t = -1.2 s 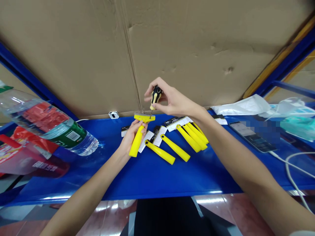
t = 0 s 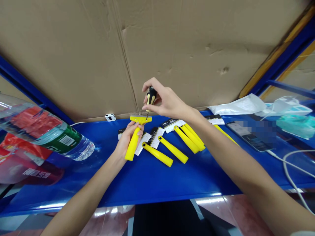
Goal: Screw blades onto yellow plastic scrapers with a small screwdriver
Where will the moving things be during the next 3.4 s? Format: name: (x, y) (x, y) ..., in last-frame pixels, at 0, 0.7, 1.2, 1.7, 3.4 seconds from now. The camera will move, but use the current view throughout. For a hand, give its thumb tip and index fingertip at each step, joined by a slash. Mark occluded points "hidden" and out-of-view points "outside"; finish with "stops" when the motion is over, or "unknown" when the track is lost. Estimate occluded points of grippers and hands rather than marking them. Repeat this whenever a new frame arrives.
yellow plastic scraper: (135, 136) (136, 136) (136, 136) (140, 138) (148, 158)
small black and yellow screwdriver: (150, 100) (150, 99) (150, 97) hidden (269, 131)
left hand: (141, 124)/(137, 119) (141, 124)/(136, 120) (142, 124)/(137, 121) (143, 126)/(140, 122) (145, 153)/(135, 124)
right hand: (145, 110)/(143, 93) (145, 109)/(144, 94) (143, 109)/(140, 88) unknown

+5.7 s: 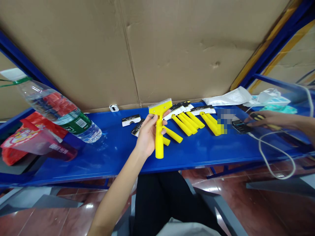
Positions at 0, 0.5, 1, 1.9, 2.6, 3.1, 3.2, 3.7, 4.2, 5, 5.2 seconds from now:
yellow plastic scraper: (160, 126) (158, 124) (158, 124) (166, 116) (173, 96) (181, 96) (182, 95) (181, 95) (173, 100) (164, 104) (165, 102)
small black and yellow screwdriver: hidden hidden (256, 119) (187, 114) (180, 104) (191, 106) (191, 104) (190, 106) (183, 107) (179, 117) (177, 114)
black and white card sleeve: (131, 121) (131, 121) (131, 121) (131, 121) (132, 119) (155, 109) (155, 110) (155, 112) (158, 116) stops
left hand: (159, 115)/(158, 113) (160, 116)/(154, 110) (160, 116)/(155, 109) (163, 105)/(165, 107) (136, 122)/(133, 114) (158, 120)/(161, 114) (160, 120)/(163, 118) (158, 122)/(157, 123) (160, 126)/(162, 127) (163, 119)/(146, 100) (161, 115)/(162, 120)

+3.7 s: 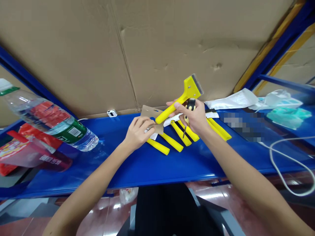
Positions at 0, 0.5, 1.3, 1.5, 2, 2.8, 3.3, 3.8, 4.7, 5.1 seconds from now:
yellow plastic scraper: (179, 102) (170, 106) (160, 111) (161, 109) (154, 113) (152, 122) (148, 130) (154, 130) (133, 133) (131, 153)
small black and yellow screwdriver: (189, 114) (182, 115) (179, 125) (177, 122) (183, 122) (183, 120) (178, 123) (183, 117) (189, 111) (204, 137)
black and white card sleeve: (153, 119) (155, 124) (156, 125) (156, 124) (163, 104) (154, 102) (152, 113) (158, 112) (139, 116) (134, 136)
left hand: (156, 130)/(155, 132) (157, 134)/(159, 135) (160, 127)/(142, 107) (158, 123)/(160, 128) (150, 120)/(154, 115) (152, 123)/(156, 119) (149, 122)/(155, 130) (154, 123)/(160, 126) (137, 114)/(138, 127) (138, 135)/(137, 140)
right hand: (174, 103)/(176, 104) (166, 105)/(168, 109) (156, 114)/(163, 117) (157, 114)/(162, 114) (170, 113)/(173, 110) (172, 104)/(171, 105) (161, 117)/(164, 113) (167, 107)/(174, 112) (201, 89)/(197, 102) (220, 117)/(215, 126)

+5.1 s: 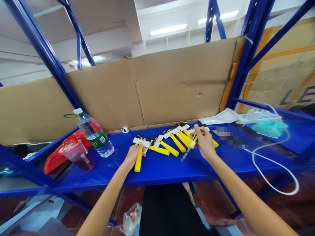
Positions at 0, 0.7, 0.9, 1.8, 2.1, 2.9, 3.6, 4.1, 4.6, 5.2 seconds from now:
yellow plastic scraper: (140, 153) (148, 152) (148, 152) (148, 144) (147, 143) (147, 143) (147, 142) (143, 133) (163, 121) (164, 137)
small black and yellow screwdriver: (193, 142) hidden hidden (125, 155) stops
black and white card sleeve: (142, 141) (144, 145) (144, 145) (147, 137) (147, 136) (147, 136) (147, 136) (137, 124) (162, 119) (167, 130)
left hand: (145, 143)/(144, 146) (156, 154)/(148, 143) (158, 163)/(148, 148) (158, 154)/(151, 142) (151, 154)/(147, 143) (148, 156)/(146, 147) (154, 144)/(147, 138) (149, 139)/(136, 128) (163, 131)/(161, 117) (162, 129)/(159, 124)
right hand: (193, 124)/(197, 132) (107, 173)/(106, 161) (114, 169)/(111, 158) (187, 146)/(190, 140) (194, 149)/(195, 136) (200, 150)/(203, 142) (200, 150)/(204, 143) (201, 151)/(203, 144) (174, 118)/(173, 112) (171, 123)/(172, 127)

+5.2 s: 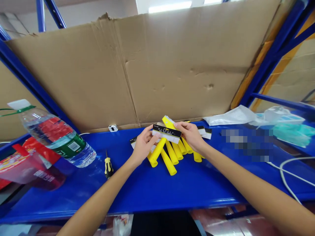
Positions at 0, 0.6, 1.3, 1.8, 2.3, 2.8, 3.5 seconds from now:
yellow plastic scraper: (161, 143) (174, 146) (186, 126) (183, 125) (180, 127) (180, 127) (177, 131)
black and white card sleeve: (166, 134) (175, 134) (180, 146) (174, 140) (175, 146) (171, 145) (167, 145)
left hand: (159, 134)/(156, 125) (167, 140)/(161, 128) (171, 150)/(167, 155) (163, 139)/(166, 143) (164, 143)/(166, 149) (160, 136)/(160, 142) (157, 136)/(158, 141)
right hand: (173, 124)/(174, 130) (179, 121)/(179, 124) (193, 110)/(193, 112) (191, 111)/(192, 114) (186, 113)/(188, 116) (188, 117)/(189, 117) (184, 119)/(184, 120)

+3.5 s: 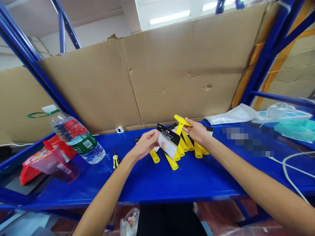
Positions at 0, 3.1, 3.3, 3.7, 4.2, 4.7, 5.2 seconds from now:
yellow plastic scraper: (179, 130) (99, 179) (100, 178) (103, 176) (124, 172) stops
small black and yellow screwdriver: (116, 161) (116, 161) (116, 161) (120, 158) (151, 128) (145, 144) (146, 144)
black and white card sleeve: (168, 140) (123, 142) stops
left hand: (159, 132)/(160, 137) (96, 167)/(100, 168) unknown

